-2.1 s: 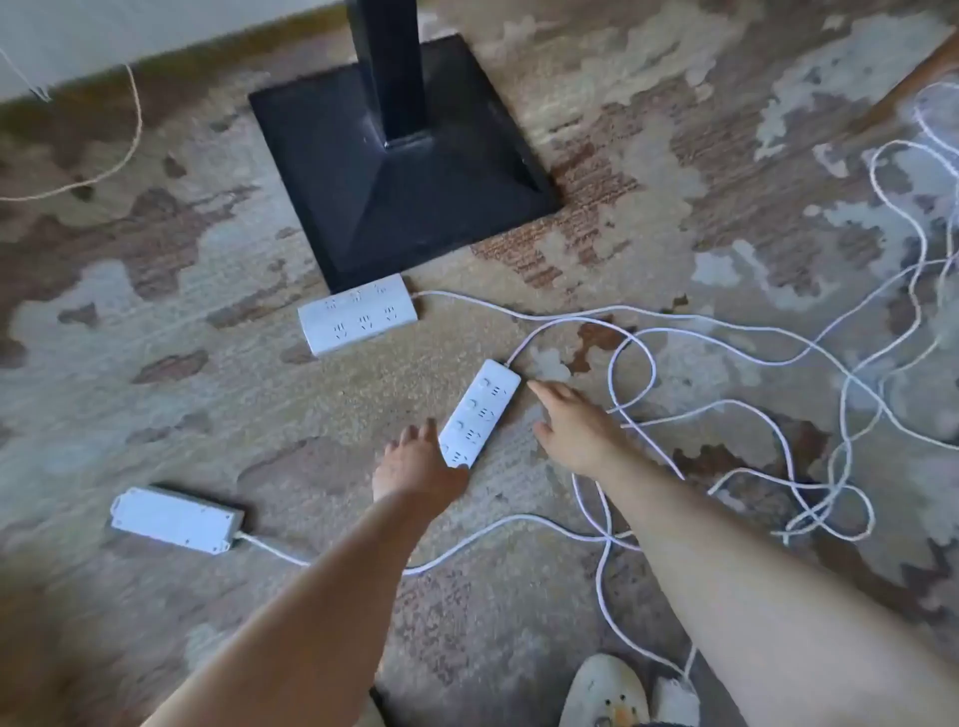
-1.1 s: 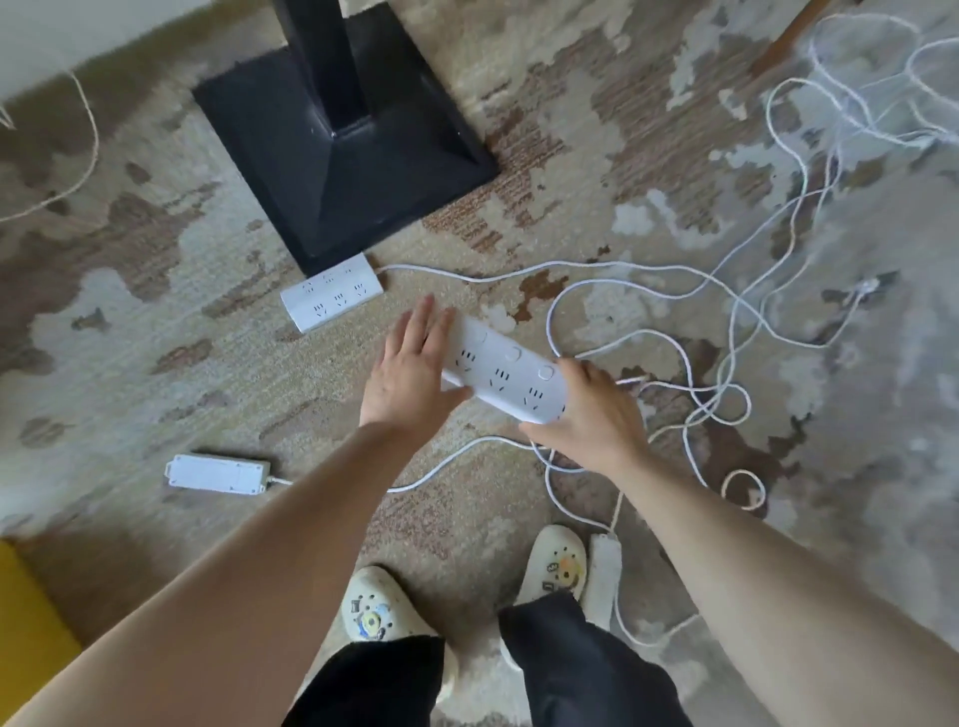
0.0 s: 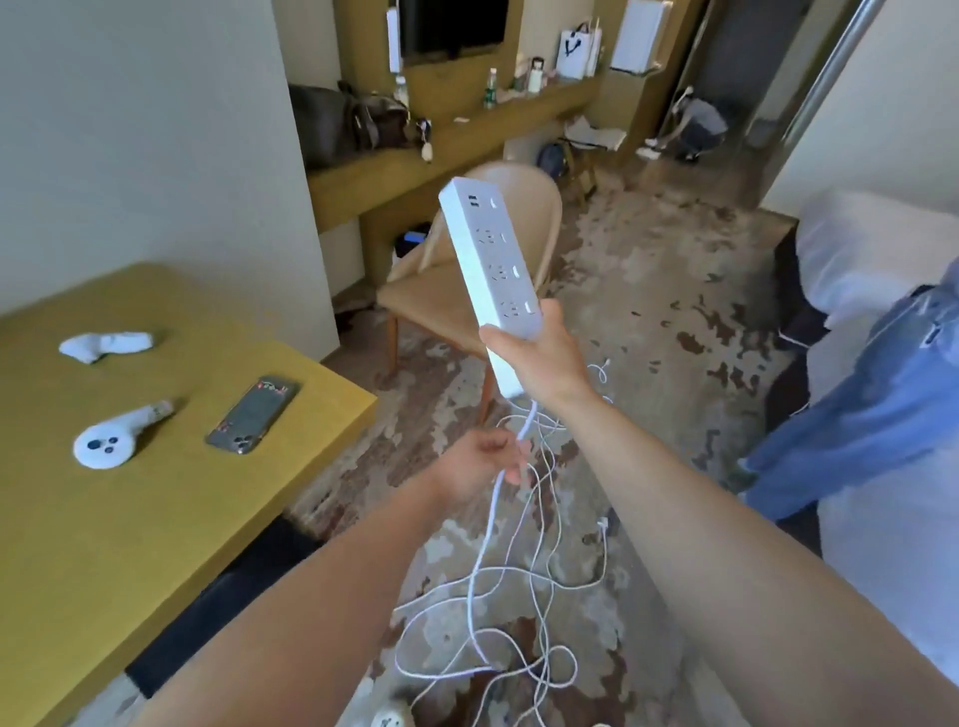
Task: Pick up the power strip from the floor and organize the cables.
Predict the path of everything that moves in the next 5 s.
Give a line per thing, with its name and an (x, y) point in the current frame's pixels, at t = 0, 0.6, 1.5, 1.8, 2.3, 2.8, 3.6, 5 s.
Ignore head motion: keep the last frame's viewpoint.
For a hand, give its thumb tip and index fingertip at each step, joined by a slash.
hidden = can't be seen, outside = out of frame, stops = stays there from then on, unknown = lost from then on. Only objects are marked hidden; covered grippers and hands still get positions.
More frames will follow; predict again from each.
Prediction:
white power strip with USB ports: (493, 282) (497, 139) (395, 140) (340, 145) (253, 212) (272, 310) (296, 392) (307, 355)
long white power strip cable: (484, 547) (452, 266) (377, 233) (327, 211) (282, 260) (292, 351) (329, 426) (305, 399)
left hand: (524, 451)/(519, 471) (447, 232)/(447, 255) (375, 230)/(380, 244) (324, 194)/(332, 209) (283, 261)/(290, 262) (285, 341)/(293, 344) (325, 416)/(330, 421) (312, 412)/(320, 414)
right hand: (485, 328)/(518, 319) (503, 183)/(531, 154) (422, 169)/(414, 143) (366, 168)/(357, 150) (283, 228)/(264, 218) (295, 318)/(275, 310) (313, 396)/(296, 388) (300, 374)/(309, 375)

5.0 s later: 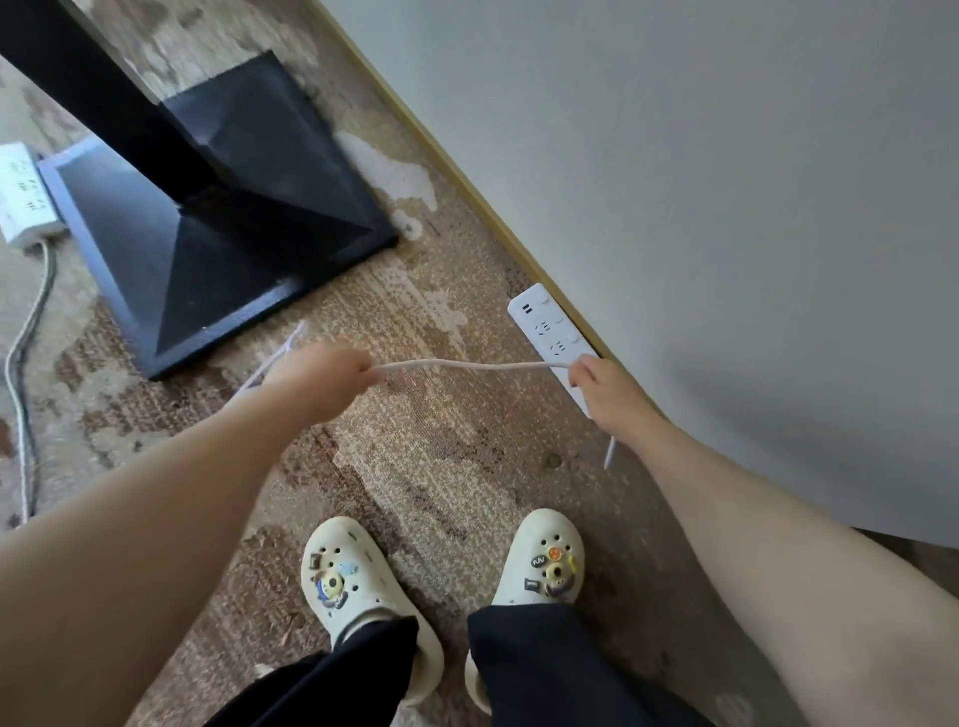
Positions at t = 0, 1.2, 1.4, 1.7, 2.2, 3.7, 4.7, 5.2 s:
long white power strip cable: (457, 364) (535, 221) (568, 182) (602, 280) (640, 316) (620, 372) (642, 386) (683, 337)
left hand: (383, 374)/(361, 393) (382, 351)/(396, 396) (454, 346)/(459, 396) (551, 345)/(569, 336) (414, 423)/(408, 465) (581, 385)/(521, 412) (473, 313)/(474, 345) (420, 325)/(437, 356)
right hand: (574, 362)/(572, 390) (629, 320)/(583, 350) (613, 286)/(548, 335) (604, 277)/(529, 334) (654, 266)/(638, 309) (593, 309)/(587, 349) (597, 308)/(598, 375) (673, 273)/(651, 337)

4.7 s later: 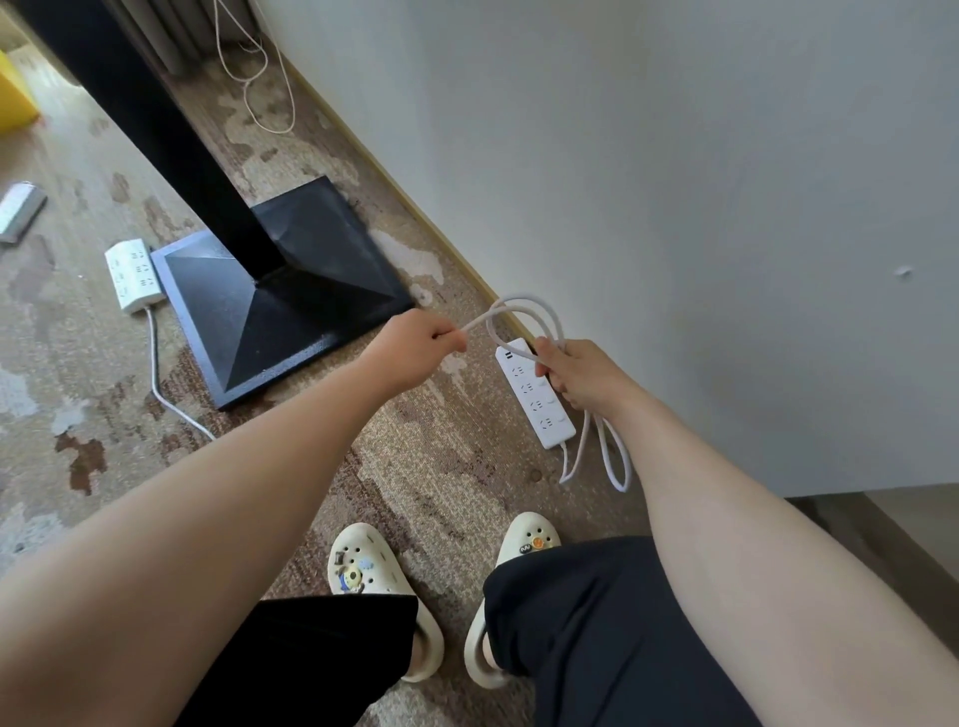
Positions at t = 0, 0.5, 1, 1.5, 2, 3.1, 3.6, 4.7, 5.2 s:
long white power strip cable: (560, 375) (581, 347) (562, 351) (573, 342) (583, 333) (563, 362) (552, 364) (593, 349) (576, 350)
left hand: (463, 332)/(464, 351) (435, 339)/(444, 357) (533, 367)/(532, 394) (508, 385)/(520, 405) (498, 450)/(499, 470) (504, 388)/(497, 402) (533, 360)/(516, 379) (400, 388)/(408, 410) (462, 340)/(472, 361)
right hand: (535, 333)/(540, 374) (579, 314)/(569, 351) (530, 324)/(540, 356) (557, 315)/(552, 349) (576, 293)/(568, 320) (538, 320)/(539, 349) (526, 334)/(534, 362) (573, 302)/(580, 344) (557, 304)/(556, 347)

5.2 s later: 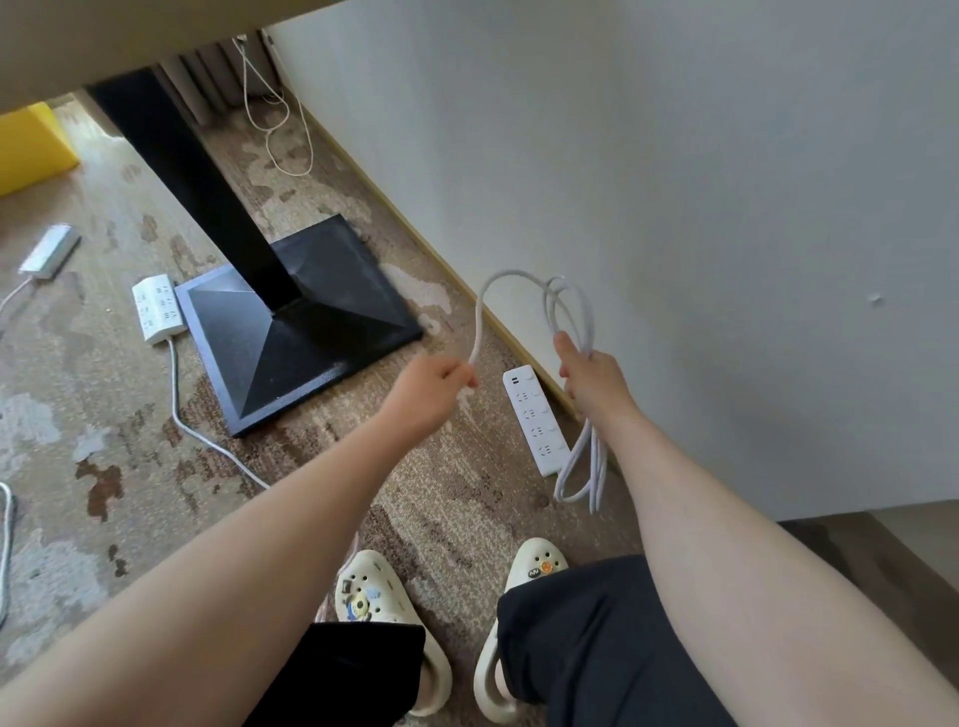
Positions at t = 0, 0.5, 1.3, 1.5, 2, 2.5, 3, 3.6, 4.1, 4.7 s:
long white power strip cable: (577, 375) (552, 376) (580, 360) (570, 360) (605, 357) (590, 361) (535, 388) (561, 380) (534, 387) (585, 386)
left hand: (469, 366)/(478, 385) (531, 394)/(530, 412) (474, 468)/(472, 490) (476, 474)/(479, 496) (367, 472)/(367, 492) (377, 446)/(378, 463) (504, 382)/(499, 402) (439, 408)/(438, 425) (401, 374)/(403, 394) (401, 388)/(405, 417)
right hand: (558, 331)/(558, 372) (517, 367)/(529, 383) (569, 331)/(561, 349) (557, 331)/(555, 350) (597, 326)/(594, 339) (578, 330)/(577, 348) (514, 362)/(513, 382) (537, 349)/(542, 376) (501, 358)/(516, 396) (575, 337)/(570, 373)

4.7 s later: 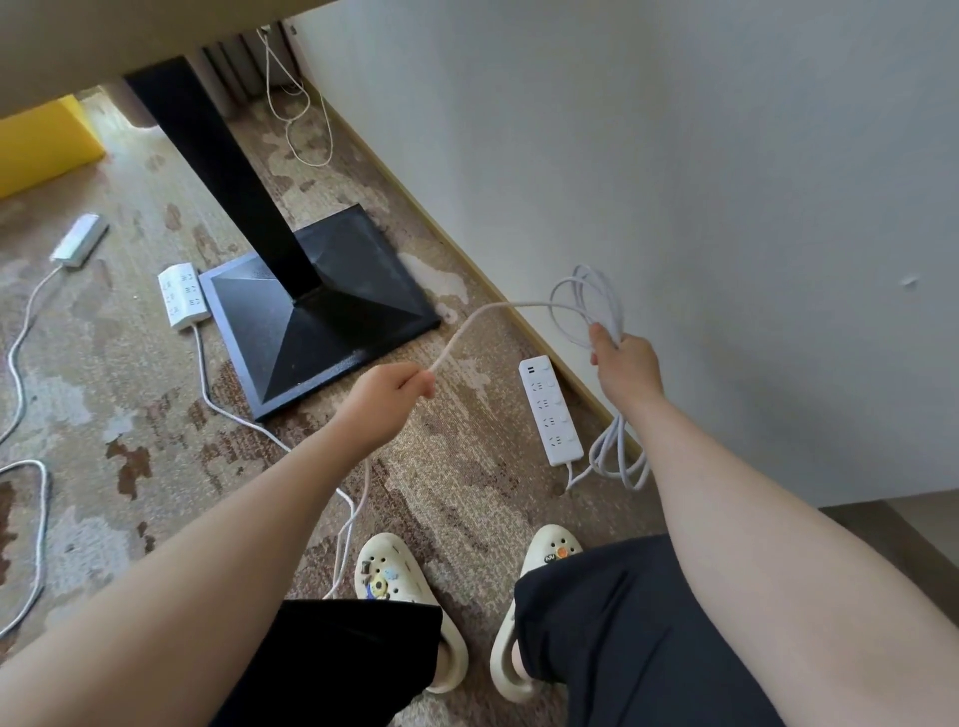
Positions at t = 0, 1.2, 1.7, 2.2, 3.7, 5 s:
long white power strip cable: (608, 372) (611, 364) (588, 362) (613, 358) (584, 371) (580, 376)
left hand: (428, 370)/(430, 399) (473, 423)/(477, 445) (489, 437)/(490, 457) (426, 451)/(434, 470) (487, 376)/(482, 394) (462, 350)/(476, 364)
right hand: (598, 324)/(592, 359) (594, 338)/(594, 354) (569, 339)/(572, 354) (609, 332)/(604, 334) (565, 347)/(567, 358) (555, 342)/(557, 368)

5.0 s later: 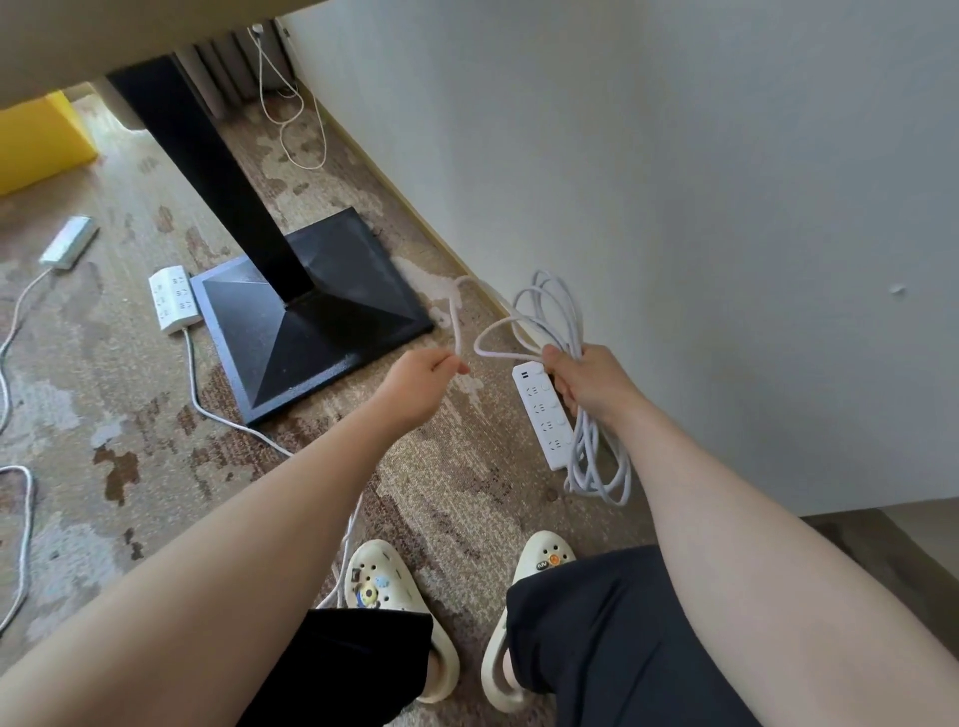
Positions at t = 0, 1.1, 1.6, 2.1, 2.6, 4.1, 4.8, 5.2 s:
long white power strip cable: (569, 382) (569, 363) (592, 360) (607, 345) (641, 344) (571, 379) (624, 378) (593, 374)
left hand: (450, 355)/(465, 370) (533, 369)/(542, 382) (519, 405)/(529, 421) (503, 427)/(509, 444) (391, 441)/(400, 458) (462, 335)/(466, 358) (414, 385)/(421, 401) (484, 336)/(495, 353)
right hand: (545, 348)/(547, 374) (538, 338)/(551, 359) (568, 339)/(564, 364) (583, 321)/(585, 337) (627, 322)/(627, 336) (540, 359)/(558, 390) (595, 361)/(605, 373) (567, 361)/(579, 375)

